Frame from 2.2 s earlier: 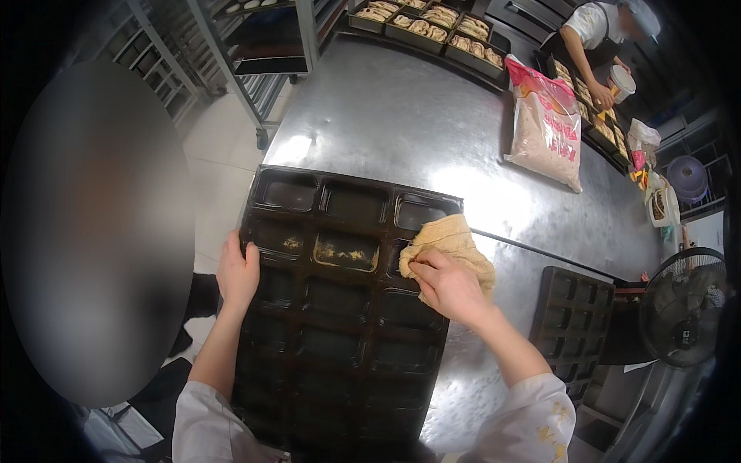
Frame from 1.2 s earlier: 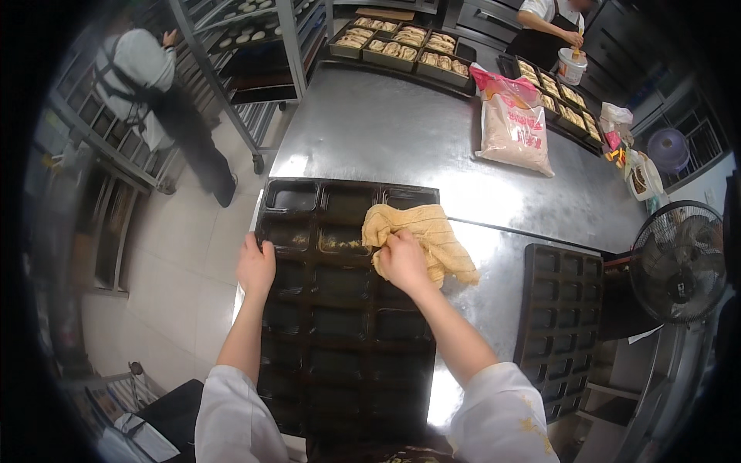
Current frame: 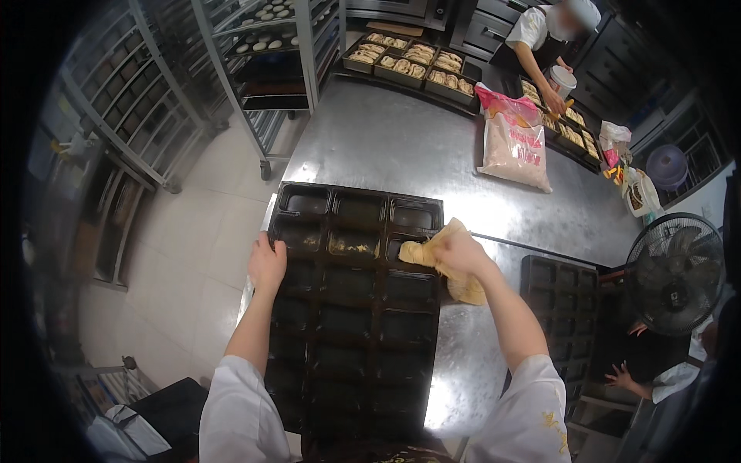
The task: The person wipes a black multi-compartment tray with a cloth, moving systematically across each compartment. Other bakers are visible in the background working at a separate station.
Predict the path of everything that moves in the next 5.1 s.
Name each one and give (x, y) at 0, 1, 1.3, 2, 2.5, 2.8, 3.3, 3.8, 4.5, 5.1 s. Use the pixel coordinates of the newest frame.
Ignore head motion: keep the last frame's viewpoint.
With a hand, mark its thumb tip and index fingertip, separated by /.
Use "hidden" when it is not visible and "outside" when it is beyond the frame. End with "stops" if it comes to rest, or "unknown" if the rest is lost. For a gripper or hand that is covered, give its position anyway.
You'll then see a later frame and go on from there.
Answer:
yellow cloth: (449, 257) (439, 256) (439, 257) (443, 249) (460, 247) (442, 254) (442, 255) (478, 222) (436, 219) (439, 221)
right hand: (435, 247)/(440, 254) (397, 257)/(400, 242) (401, 251)/(403, 237) (433, 266)/(425, 256) (448, 250)/(451, 230) (421, 257)/(427, 254) (398, 258)/(400, 250) (487, 190)/(477, 196) (399, 215)/(401, 208) (389, 211)/(400, 214)

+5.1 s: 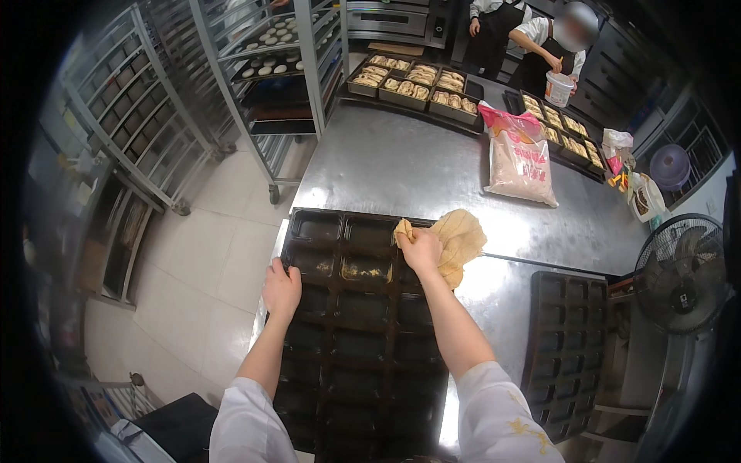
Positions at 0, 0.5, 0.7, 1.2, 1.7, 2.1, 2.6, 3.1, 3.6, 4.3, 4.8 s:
right hand: (401, 234)/(411, 237) (429, 230)/(435, 234) (403, 226)/(413, 233) (400, 240)/(411, 242) (397, 225)/(413, 233) (402, 234)/(411, 238) (395, 227)/(409, 231) (397, 224)/(410, 229) (396, 234)/(409, 235) (459, 240)/(454, 235) (425, 223)/(428, 229)

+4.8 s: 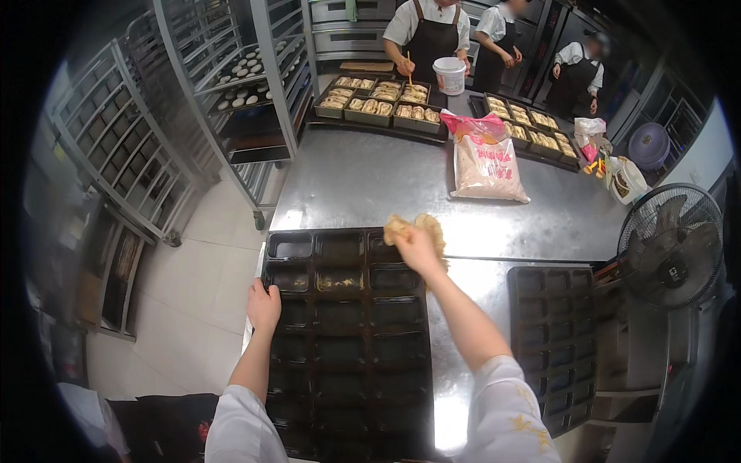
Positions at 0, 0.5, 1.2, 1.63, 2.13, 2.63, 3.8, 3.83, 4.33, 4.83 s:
yellow cloth: (419, 236) (422, 248) (461, 251) (427, 256) (474, 240) (426, 244) (431, 244) (432, 244) (473, 248) (437, 249)
right hand: (391, 234)/(396, 239) (369, 253)/(380, 253) (403, 230)/(407, 239) (370, 252)/(379, 250) (464, 203)/(459, 205) (397, 256)/(398, 252) (424, 255)/(418, 244) (423, 254)/(418, 244) (483, 232)/(495, 231) (423, 249)/(420, 240)

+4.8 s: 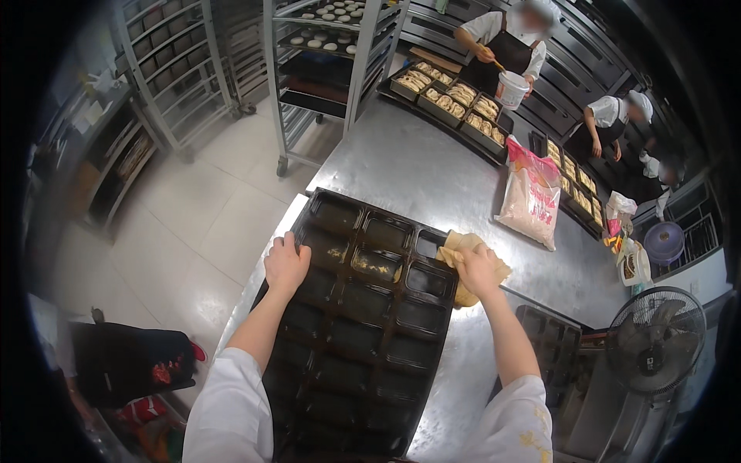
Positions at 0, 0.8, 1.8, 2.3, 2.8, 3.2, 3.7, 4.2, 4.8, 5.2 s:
yellow cloth: (471, 263) (471, 271) (505, 324) (500, 264) (445, 245) (502, 267) (444, 251) (441, 248) (464, 258) (440, 248)
right hand: (459, 259)/(458, 249) (465, 249)/(471, 254) (492, 312)/(501, 312) (502, 250)/(495, 252) (408, 239)/(417, 239) (519, 249)/(516, 249) (411, 237)/(414, 240) (414, 249)/(419, 251) (445, 244)/(446, 252) (426, 258)/(432, 258)

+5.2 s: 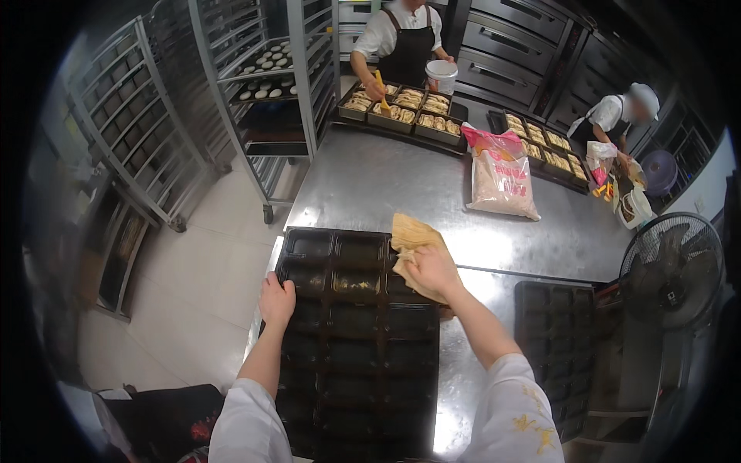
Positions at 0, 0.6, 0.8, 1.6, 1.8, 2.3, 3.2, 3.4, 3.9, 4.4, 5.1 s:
yellow cloth: (418, 251) (478, 244) (430, 244) (388, 240) (391, 245) (394, 250) (475, 276) (432, 224) (407, 241) (406, 242) (411, 254)
left hand: (284, 282)/(273, 278) (289, 281)/(274, 275) (286, 281)/(273, 277) (291, 281)/(281, 279) (292, 282)/(281, 280) (292, 283)/(282, 282) (287, 278)/(276, 278) (288, 281)/(276, 280) (295, 281)/(282, 270) (297, 278)/(285, 265) (303, 279)/(294, 261)
right hand: (407, 264)/(415, 262) (480, 220)/(474, 227) (422, 254)/(430, 250) (336, 245)/(348, 246) (338, 248)/(354, 249) (337, 250)/(354, 249) (481, 237)/(481, 234) (428, 214)/(425, 212) (384, 257)/(395, 254) (393, 253)/(398, 246) (397, 262)/(405, 257)

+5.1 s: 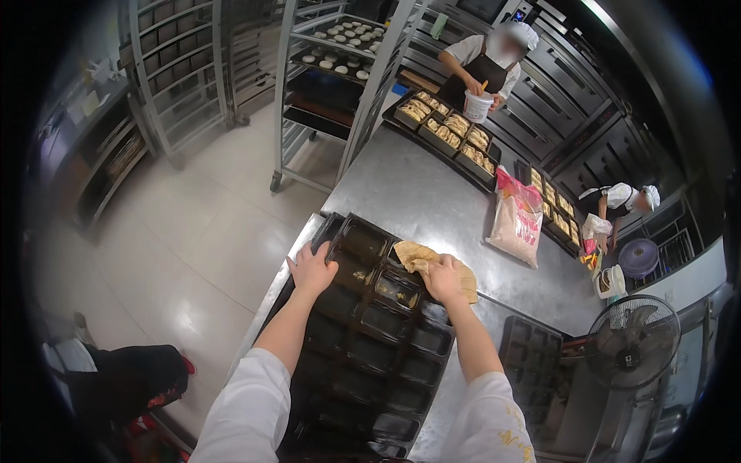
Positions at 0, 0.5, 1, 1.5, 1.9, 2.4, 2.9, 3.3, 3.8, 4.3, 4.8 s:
yellow cloth: (437, 267) (499, 271) (437, 263) (435, 263) (504, 281) (432, 258) (435, 264) (437, 263) (479, 271) (442, 263) (535, 290)
right hand: (422, 272)/(429, 269) (523, 251)/(516, 257) (424, 272)/(428, 267) (428, 266)/(432, 265) (500, 260)/(507, 254) (390, 248)/(392, 248) (393, 262)/(394, 260) (397, 264)/(405, 265) (492, 242)/(496, 241) (409, 267)/(419, 267) (549, 271)/(541, 274)

